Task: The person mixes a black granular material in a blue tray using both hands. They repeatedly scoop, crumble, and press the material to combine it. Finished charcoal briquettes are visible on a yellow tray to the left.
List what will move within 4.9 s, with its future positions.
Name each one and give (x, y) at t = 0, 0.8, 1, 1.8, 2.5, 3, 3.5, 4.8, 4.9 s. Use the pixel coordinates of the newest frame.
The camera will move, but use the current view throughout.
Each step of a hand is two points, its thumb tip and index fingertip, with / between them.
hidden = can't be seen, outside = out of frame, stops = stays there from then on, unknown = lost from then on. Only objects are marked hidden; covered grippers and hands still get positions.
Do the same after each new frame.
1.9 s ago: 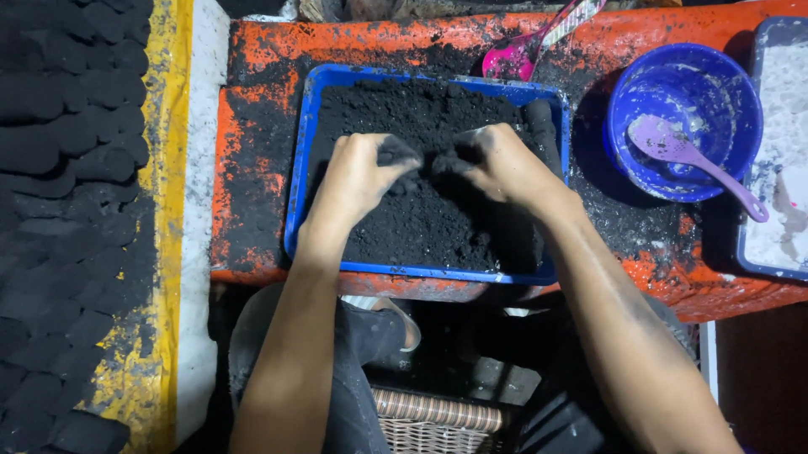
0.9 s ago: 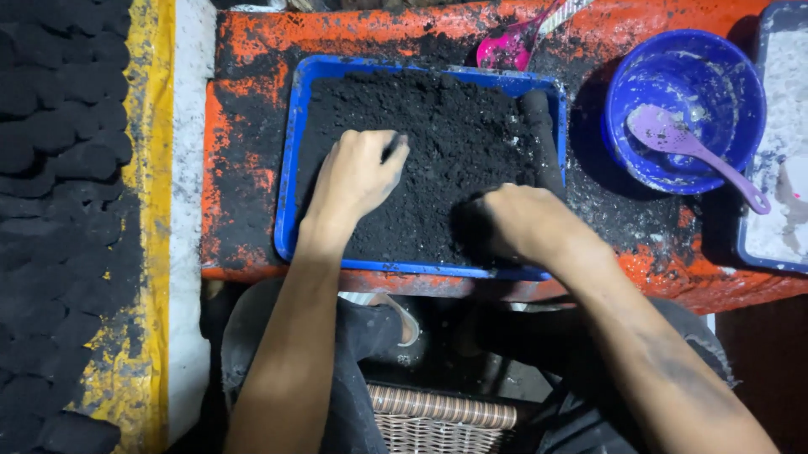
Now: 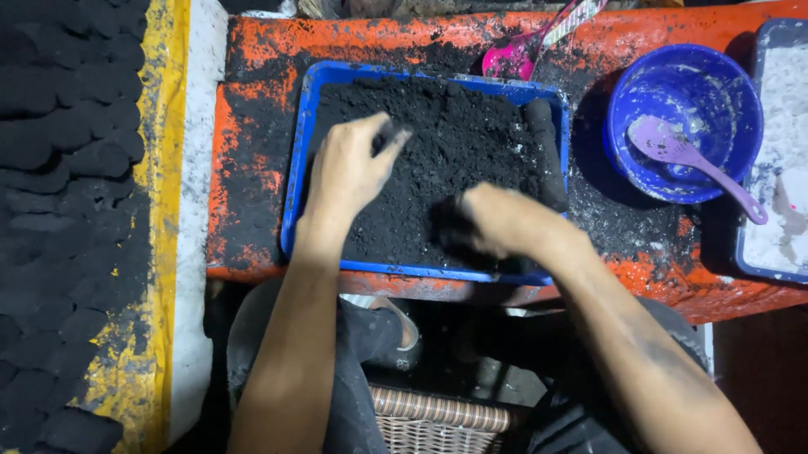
left hand: (403, 140)/(396, 136) (399, 178)/(398, 125) (393, 169)/(389, 127) (392, 151)/(384, 127) (398, 137)/(380, 113) (425, 130)/(401, 118) (393, 103)/(354, 92) (424, 150)/(409, 110) (439, 154)/(435, 118)
right hand: (470, 244)/(467, 236) (433, 183)/(431, 128) (447, 169)/(446, 160) (439, 163)/(446, 125) (474, 208)/(447, 126) (427, 185)/(418, 124) (476, 137)/(494, 110) (444, 157)/(445, 113) (436, 158)/(438, 123)

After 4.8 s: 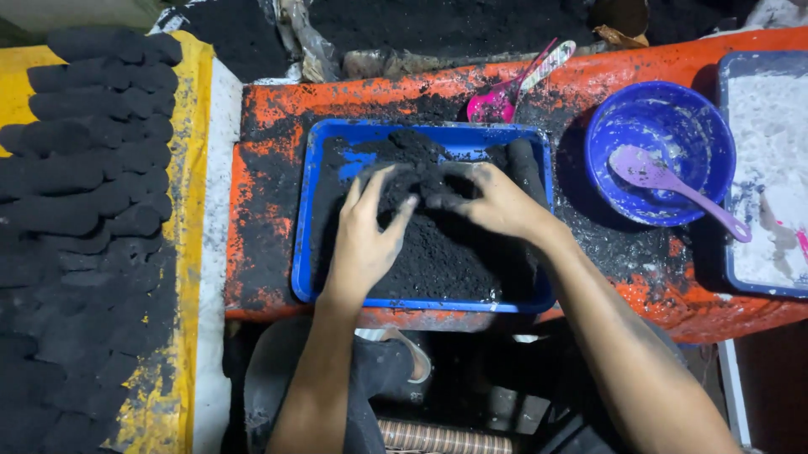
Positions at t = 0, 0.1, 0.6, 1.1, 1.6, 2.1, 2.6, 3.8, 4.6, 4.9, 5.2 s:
black granular charcoal mixture: (423, 214) (423, 214) (419, 219) (422, 223) (418, 224) (411, 225) (408, 220) (411, 252) stops
left hand: (411, 200)/(397, 166) (425, 202)/(419, 171) (424, 200)/(417, 181) (413, 202)/(415, 187) (416, 209)/(418, 199) (389, 189)/(390, 185) (383, 208)/(368, 173) (370, 259)/(363, 230) (352, 284)/(324, 255) (349, 274)/(333, 248) (345, 237)/(327, 202)
right hand: (430, 204)/(429, 165) (423, 206)/(424, 174) (428, 209)/(428, 185) (432, 211)/(429, 190) (433, 221)/(439, 197) (440, 222)/(447, 204) (455, 243)/(451, 216) (474, 243)/(474, 222) (458, 250)/(459, 227) (443, 260)/(440, 231) (445, 260)/(446, 227)

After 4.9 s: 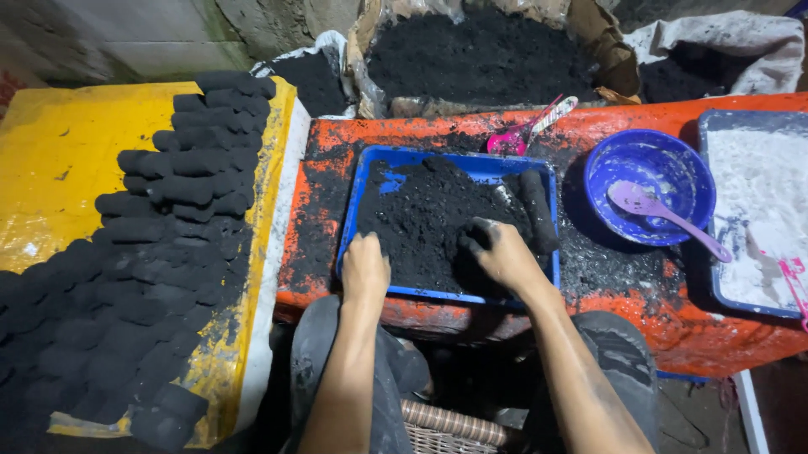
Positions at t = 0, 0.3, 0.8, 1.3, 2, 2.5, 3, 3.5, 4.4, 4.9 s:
black granular charcoal mixture: (437, 226) (437, 226) (437, 226) (448, 222) (455, 219) (455, 218) (454, 218) (455, 217) (447, 216) (445, 214)
left hand: (384, 261)/(373, 239) (385, 228)/(374, 199) (389, 221)/(383, 204) (438, 207)/(442, 185) (451, 211)/(453, 198) (444, 206)/(447, 207) (430, 202)/(430, 197) (438, 214)/(437, 207) (414, 210)/(407, 196) (412, 211)/(404, 198)
right hand: (462, 242)/(461, 221) (464, 240)/(466, 219) (467, 240)/(467, 214) (482, 212)/(485, 203) (485, 212)/(486, 200) (482, 213)/(481, 201) (481, 214)/(482, 204) (492, 207)/(497, 196) (443, 188)/(442, 177) (453, 186)/(453, 180)

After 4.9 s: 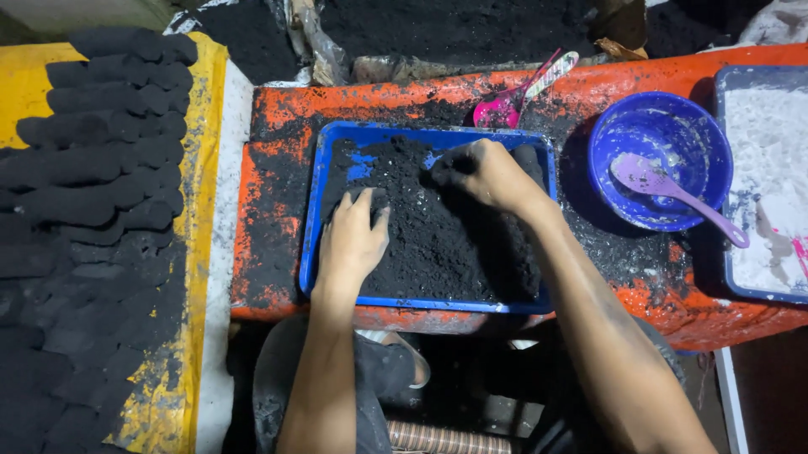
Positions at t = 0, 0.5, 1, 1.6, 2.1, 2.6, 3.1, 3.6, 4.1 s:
left hand: (384, 211)/(373, 193) (382, 212)/(376, 194) (384, 214)/(377, 197) (382, 213)/(378, 194) (428, 220)/(421, 179) (392, 193)/(395, 190) (388, 184)/(388, 161) (376, 191)/(380, 167) (371, 189)/(373, 178)
right hand: (434, 177)/(433, 168) (436, 171)/(434, 187) (429, 199)/(427, 195) (446, 196)/(443, 184) (433, 203)/(435, 189) (457, 205)/(453, 173) (444, 197)/(449, 184) (447, 200)/(451, 180) (453, 202)/(458, 178)

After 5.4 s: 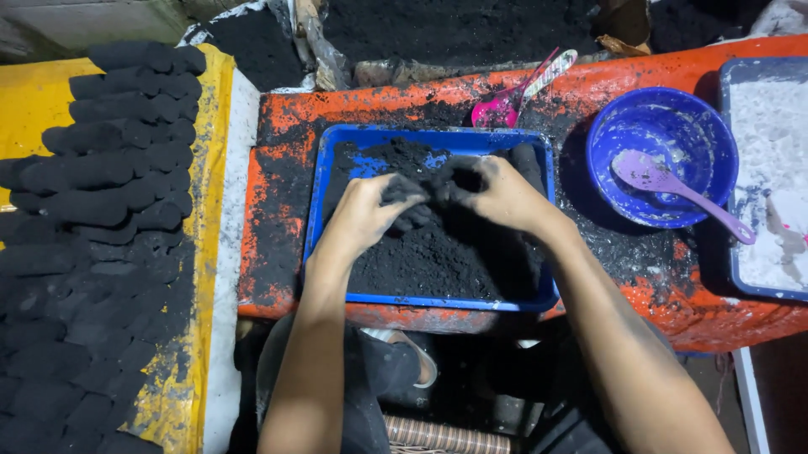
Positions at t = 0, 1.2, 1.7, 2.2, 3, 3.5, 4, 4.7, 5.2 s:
left hand: (419, 198)/(422, 196) (407, 183)/(403, 168) (373, 221)/(377, 203) (354, 267)/(345, 259) (389, 220)/(377, 217) (400, 195)/(405, 201) (403, 202)/(394, 181) (377, 214)/(362, 210) (389, 207)/(376, 210)
right hand: (437, 199)/(440, 178) (427, 186)/(423, 170) (439, 199)/(430, 182) (426, 195)/(424, 177) (438, 190)/(429, 174) (440, 189)/(430, 172) (430, 192)/(431, 171) (416, 257)/(398, 241) (424, 202)/(420, 194)

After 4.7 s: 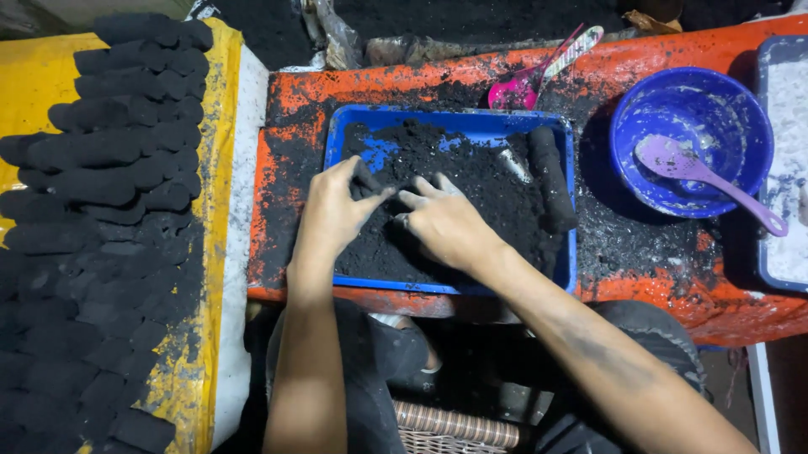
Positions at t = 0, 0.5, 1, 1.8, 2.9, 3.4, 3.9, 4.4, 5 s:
left hand: (387, 196)/(372, 191) (400, 189)/(386, 192) (415, 191)/(408, 165) (406, 178)/(396, 167) (427, 184)/(426, 176) (414, 187)/(414, 169) (417, 185)/(406, 182) (408, 183)/(399, 174) (415, 205)/(402, 162)
right hand: (425, 241)/(408, 225) (436, 184)/(432, 175) (474, 206)/(459, 167) (478, 236)/(473, 219) (434, 182)/(432, 181) (440, 194)/(438, 180) (477, 267)/(476, 250) (447, 263)/(449, 258) (442, 197)/(446, 188)

